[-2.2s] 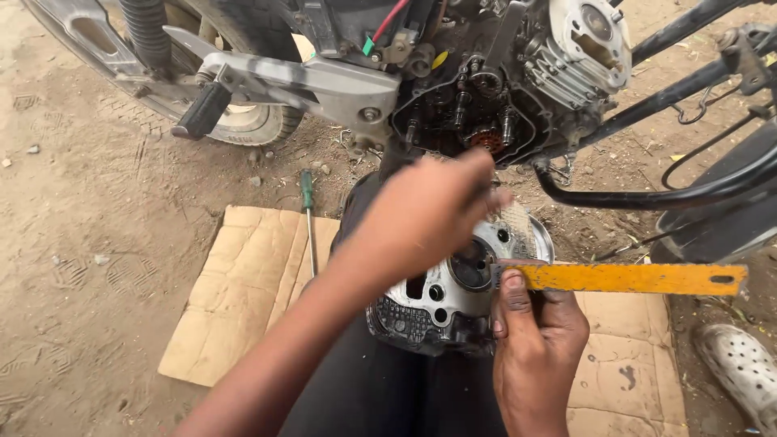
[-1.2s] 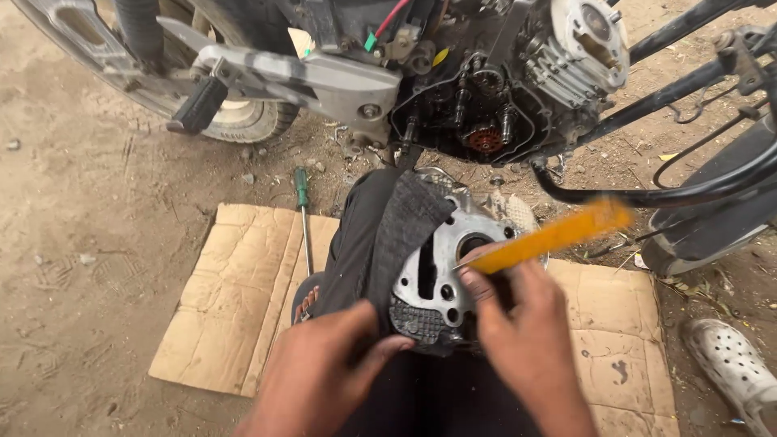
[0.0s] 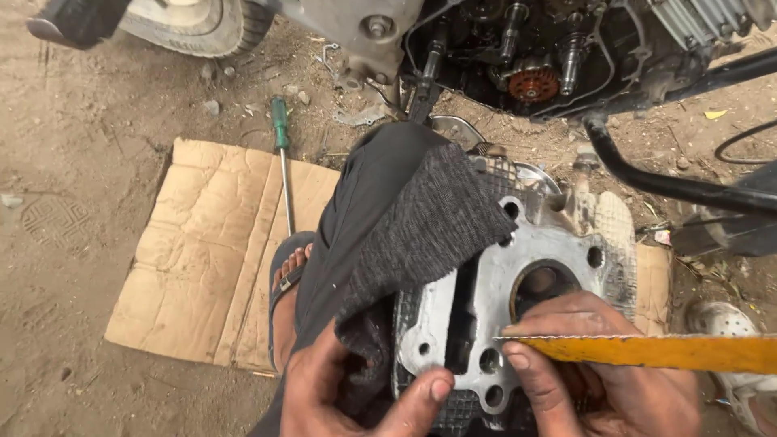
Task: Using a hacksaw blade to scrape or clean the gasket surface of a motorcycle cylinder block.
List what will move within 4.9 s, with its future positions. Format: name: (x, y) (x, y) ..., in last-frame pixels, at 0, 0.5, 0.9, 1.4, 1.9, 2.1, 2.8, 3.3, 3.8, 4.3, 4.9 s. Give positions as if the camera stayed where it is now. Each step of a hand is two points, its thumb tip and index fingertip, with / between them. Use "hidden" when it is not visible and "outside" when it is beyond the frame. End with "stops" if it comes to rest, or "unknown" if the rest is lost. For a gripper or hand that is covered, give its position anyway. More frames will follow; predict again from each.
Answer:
yellow hacksaw blade: (649, 352) (644, 360) (639, 392) (651, 391) (656, 382) (659, 377) (636, 390) (692, 225) (671, 157) (652, 165) (636, 192)
metal cylinder head: (504, 297) (501, 297) (497, 298) (499, 305) (494, 308) (495, 301) (489, 312) (489, 301) (498, 326) (498, 315) (487, 320)
dark grey rag: (413, 243) (417, 244) (414, 242) (416, 247) (413, 248) (420, 242) (416, 241) (424, 229) (423, 246) (424, 239) (412, 242)
left hand: (439, 384)/(403, 300) (434, 382)/(401, 299) (430, 388)/(400, 304) (429, 393)/(396, 317) (425, 395)/(404, 319) (431, 388)/(396, 321) (423, 396)/(407, 314) (429, 388)/(387, 321) (429, 400)/(415, 338) (428, 385)/(384, 312) (423, 382)/(394, 327)
right hand: (516, 332)/(529, 318) (511, 331)/(517, 323) (504, 335)/(507, 330) (510, 333)/(511, 331) (507, 334)/(509, 329) (506, 330)/(510, 330) (510, 337)/(501, 331) (503, 279)/(513, 268) (539, 265)/(537, 238) (512, 259)/(517, 236) (518, 287)/(523, 268)

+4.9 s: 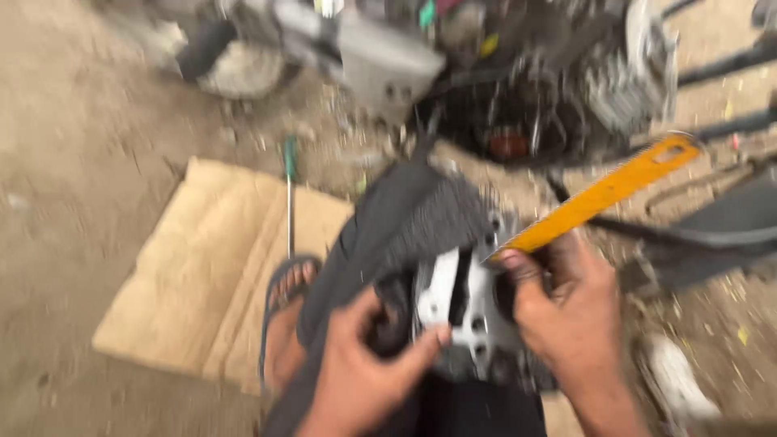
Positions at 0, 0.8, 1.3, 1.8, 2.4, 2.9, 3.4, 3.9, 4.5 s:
yellow hacksaw blade: (592, 200) (579, 211) (572, 225) (558, 239) outside (741, 388) (681, 371) (579, 366) (581, 373)
metal cylinder head: (488, 291) (482, 298) (487, 299) (496, 293) (539, 284) (539, 284) (533, 268) stops
dark grey rag: (427, 237) (424, 238) (430, 240) (431, 233) (392, 232) (442, 185) (397, 218) stops
left hand: (444, 329)/(418, 294) (438, 332)/(413, 294) (444, 338)/(420, 306) (446, 334)/(427, 297) (349, 269)/(335, 269) (549, 218)/(536, 183) (577, 220)/(542, 210) (547, 229)/(541, 210) (564, 223)/(547, 210)
right hand: (512, 266)/(516, 253) (503, 278)/(506, 266) (502, 289)/(504, 271) (499, 301)/(501, 282) (605, 436)/(607, 436) (607, 366)/(617, 354) (595, 331)/(608, 320) (564, 353)/(572, 333) (556, 358)/(572, 323)

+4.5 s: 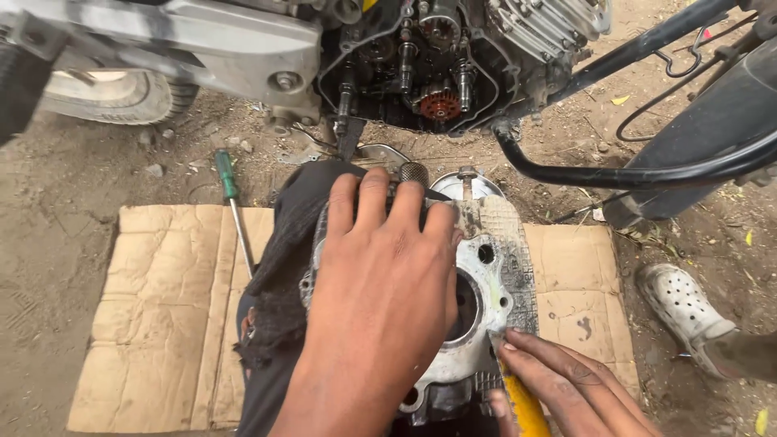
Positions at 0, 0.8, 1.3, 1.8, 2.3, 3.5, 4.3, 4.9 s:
yellow hacksaw blade: (527, 407) outside outside outside outside outside outside outside
left hand: (446, 241)/(428, 226) (461, 235)/(432, 225) (462, 244)/(435, 228) (463, 238)/(431, 223) (456, 243)/(432, 230) (455, 249)/(437, 233) (453, 246)/(436, 229) (450, 245)/(437, 234)
right hand: (498, 389)/(508, 344) (529, 394)/(521, 328) (534, 385)/(520, 324) (534, 392)/(527, 335) (542, 383)/(523, 330) (542, 379)/(520, 335) (541, 369)/(518, 329) (535, 378)/(521, 334)

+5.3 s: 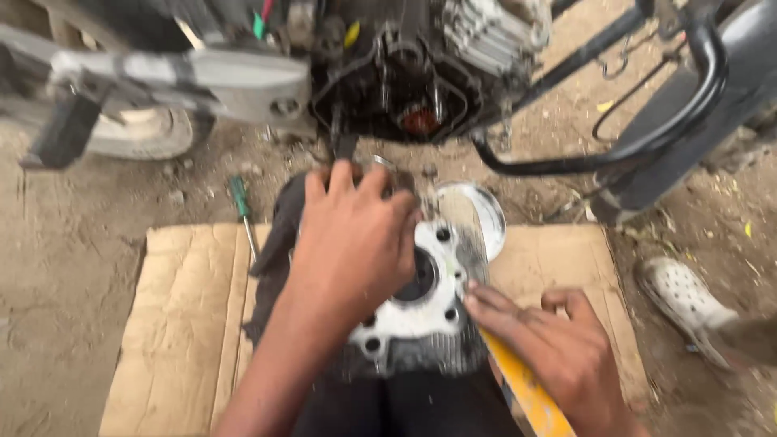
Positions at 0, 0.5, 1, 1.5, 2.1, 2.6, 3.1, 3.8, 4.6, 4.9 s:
yellow hacksaw blade: (520, 379) (493, 377) (481, 378) (472, 383) (513, 368) (550, 325) (552, 284) (537, 259) (536, 249) (535, 251)
metal cylinder head: (391, 279) (388, 275) (391, 278) (387, 283) (391, 282) (378, 282) (370, 266) (385, 272) (393, 274) (393, 274)
left hand: (412, 222)/(402, 215) (409, 221)/(398, 213) (412, 220)/(401, 216) (412, 221)/(399, 217) (414, 221)/(400, 218) (404, 222)/(390, 220) (387, 230)/(384, 216) (411, 217)/(398, 214) (416, 216)/(404, 211) (413, 219)/(403, 210)
right hand: (488, 343)/(474, 294) (480, 331)/(462, 288) (473, 332)/(460, 284) (473, 335)/(454, 291) (486, 326)/(475, 293) (474, 293)/(463, 277) (475, 272)/(472, 266) (472, 272)/(471, 262) (483, 278)/(471, 263) (480, 264)/(475, 252)

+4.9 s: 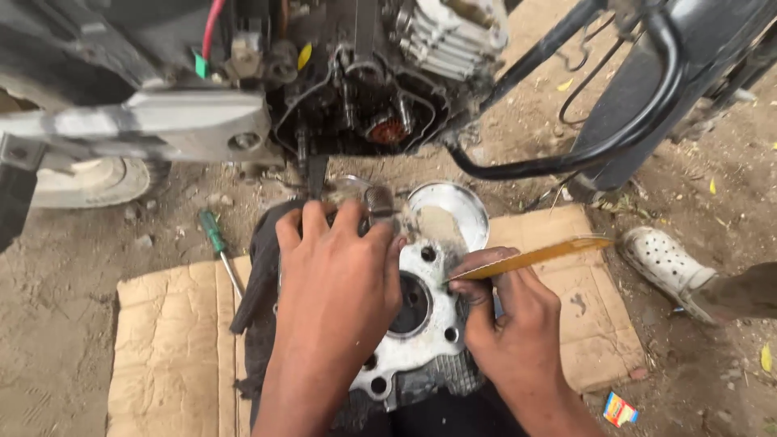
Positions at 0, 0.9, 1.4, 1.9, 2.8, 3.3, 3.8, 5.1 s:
yellow hacksaw blade: (527, 260) (523, 244) (517, 241) (511, 232) (522, 274) (516, 246) (514, 257) (516, 259)
metal cylinder head: (384, 306) (378, 311) (374, 312) (374, 317) (376, 319) (373, 316) (371, 322) (377, 318)
right hand: (472, 279)/(466, 269) (475, 289)/(462, 276) (471, 284)/(461, 270) (471, 287)/(465, 274) (470, 292)/(458, 284) (461, 280)/(455, 269) (464, 287)/(453, 273) (460, 282)/(447, 275)

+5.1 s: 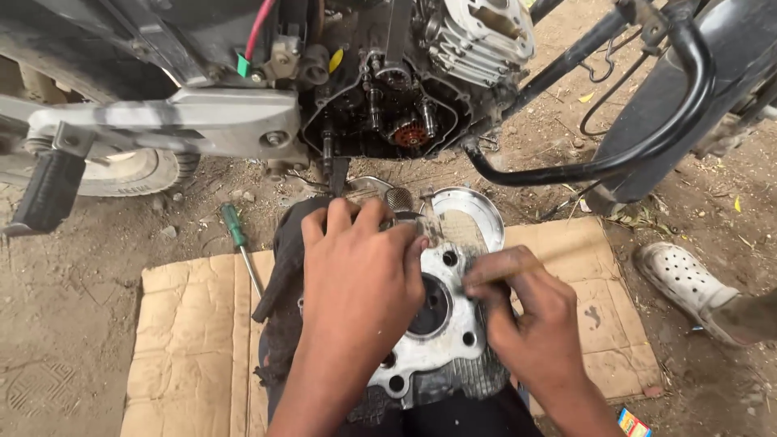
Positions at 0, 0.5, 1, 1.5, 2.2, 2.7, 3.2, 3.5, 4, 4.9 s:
yellow hacksaw blade: (540, 259) (538, 230) (560, 246) (559, 232) (592, 319) (425, 360) (433, 374) (446, 363) (435, 356) (461, 340)
metal cylinder head: (403, 311) (397, 306) (400, 321) (396, 322) (410, 335) (405, 314) (398, 323) stops
left hand: (418, 242)/(405, 240) (415, 240)/(407, 234) (416, 249)/(406, 242) (413, 245)/(402, 243) (433, 267)/(427, 220) (400, 410)/(367, 350) (387, 430)/(363, 387) (389, 431)/(368, 390) outside/(373, 398) outside/(414, 402)
right hand: (484, 280)/(472, 273) (484, 266)/(477, 258) (480, 275)/(482, 268) (472, 275)/(479, 270) (546, 389)/(540, 383) (424, 411)/(423, 401) (446, 426)/(407, 415) (454, 420)/(429, 397) (441, 403)/(426, 431) (434, 406)/outside

